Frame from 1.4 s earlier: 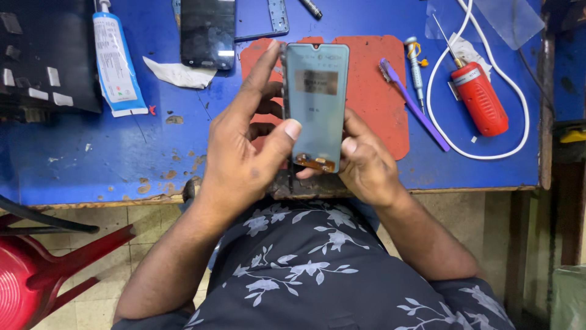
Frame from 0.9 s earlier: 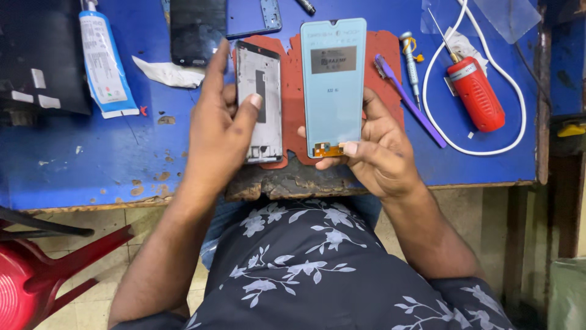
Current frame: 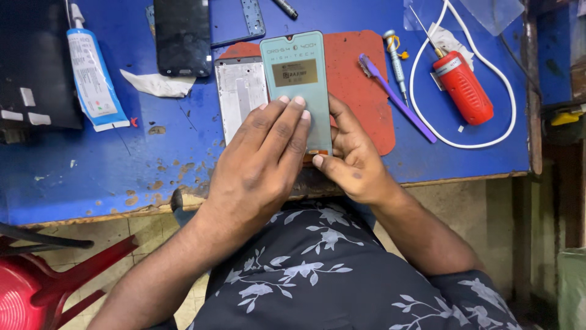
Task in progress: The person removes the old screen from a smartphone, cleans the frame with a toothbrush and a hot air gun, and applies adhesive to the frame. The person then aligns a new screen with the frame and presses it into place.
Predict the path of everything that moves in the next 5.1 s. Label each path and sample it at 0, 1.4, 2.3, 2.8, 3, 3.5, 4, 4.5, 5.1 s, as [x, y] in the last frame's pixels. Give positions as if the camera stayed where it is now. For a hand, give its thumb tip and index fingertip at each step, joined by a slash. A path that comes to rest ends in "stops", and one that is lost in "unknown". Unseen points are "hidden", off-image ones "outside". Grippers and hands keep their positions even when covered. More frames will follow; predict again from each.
light blue replacement phone screen: [299, 93] [306, 104] [336, 77] stops
silver phone frame: [243, 101] [243, 101] [243, 101] [240, 114] [237, 116] [264, 108] [287, 147] stops
clear protective film: [299, 93] hidden [94, 173] stops
blue and white glue tube: [94, 78] [94, 78] [94, 78] [90, 63] [95, 62] [93, 72] [174, 177] [273, 207] [308, 169]
small white glue cap: [76, 13] hidden hidden hidden hidden hidden [54, 199] [202, 230] [245, 183]
purple toothbrush: [397, 99] [397, 99] [393, 84] [397, 94] stops
left hand: [293, 155]/[301, 111] [33, 130]/[32, 106] [166, 128]/[167, 113] [119, 92]/[93, 61] [111, 80]/[94, 59] [95, 105]/[67, 63] [203, 176]/[170, 166] [285, 216]/[266, 188] [271, 189]/[253, 175]
right hand: [320, 158]/[319, 93] [347, 145]/[336, 98] [384, 101]/[384, 73] [231, 160]/[210, 91] [233, 157]/[223, 82] [285, 149]/[274, 64] [325, 170]/[314, 107] [303, 206]/[297, 183] [318, 179]/[314, 155]

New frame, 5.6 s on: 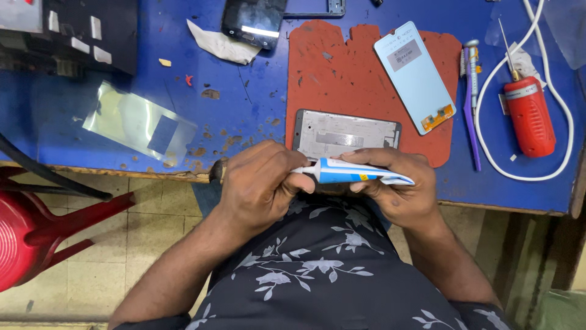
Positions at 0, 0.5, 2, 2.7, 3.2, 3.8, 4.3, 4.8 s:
blue and white glue tube: [362, 171] [377, 156] [354, 120] [361, 118] [379, 124] [407, 125] [426, 131] [436, 134]
small white glue cap: [299, 171] [276, 159] hidden hidden hidden hidden hidden hidden
left hand: [321, 181]/[302, 163] [274, 154]/[271, 154] [317, 180]/[322, 164] [314, 176]/[318, 165] [313, 176]/[316, 167] [321, 173]/[313, 166] [317, 175]/[315, 161] [314, 175]/[312, 162]
right hand: [353, 183]/[353, 157] [376, 153]/[376, 139] [367, 117]/[359, 110] [379, 115]/[367, 110] [390, 116]/[389, 119] [422, 120]/[415, 123] [436, 124]/[433, 129] [448, 129]/[445, 134]

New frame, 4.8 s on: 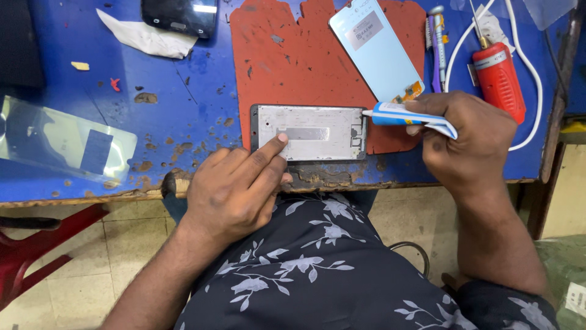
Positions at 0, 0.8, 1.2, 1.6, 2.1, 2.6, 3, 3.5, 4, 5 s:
blue and white glue tube: [412, 117] [307, 154] [315, 153] [330, 155] [351, 158] [375, 158] [388, 160] [408, 162] [371, 143] [358, 143]
small white glue cap: hidden [237, 158] [248, 151] [247, 150] [245, 152] [242, 153] [242, 152] [242, 150] [264, 138] [291, 151]
left hand: [283, 174]/[278, 160] [247, 158]/[242, 148] [254, 149]/[251, 142] [251, 149]/[249, 142] [248, 146]/[249, 146] [246, 144]/[244, 150] [247, 143]/[243, 151] [248, 145]/[245, 145] [263, 145]/[265, 126] [288, 155]/[290, 141]
right hand: [426, 107]/[422, 115] [318, 146]/[306, 141] [328, 147]/[310, 140] [338, 148]/[327, 143] [363, 143]/[352, 144] [383, 146]/[376, 146] [399, 149]/[388, 146] [424, 161]/[417, 157] [382, 153]/[379, 127] [364, 147]/[352, 121]

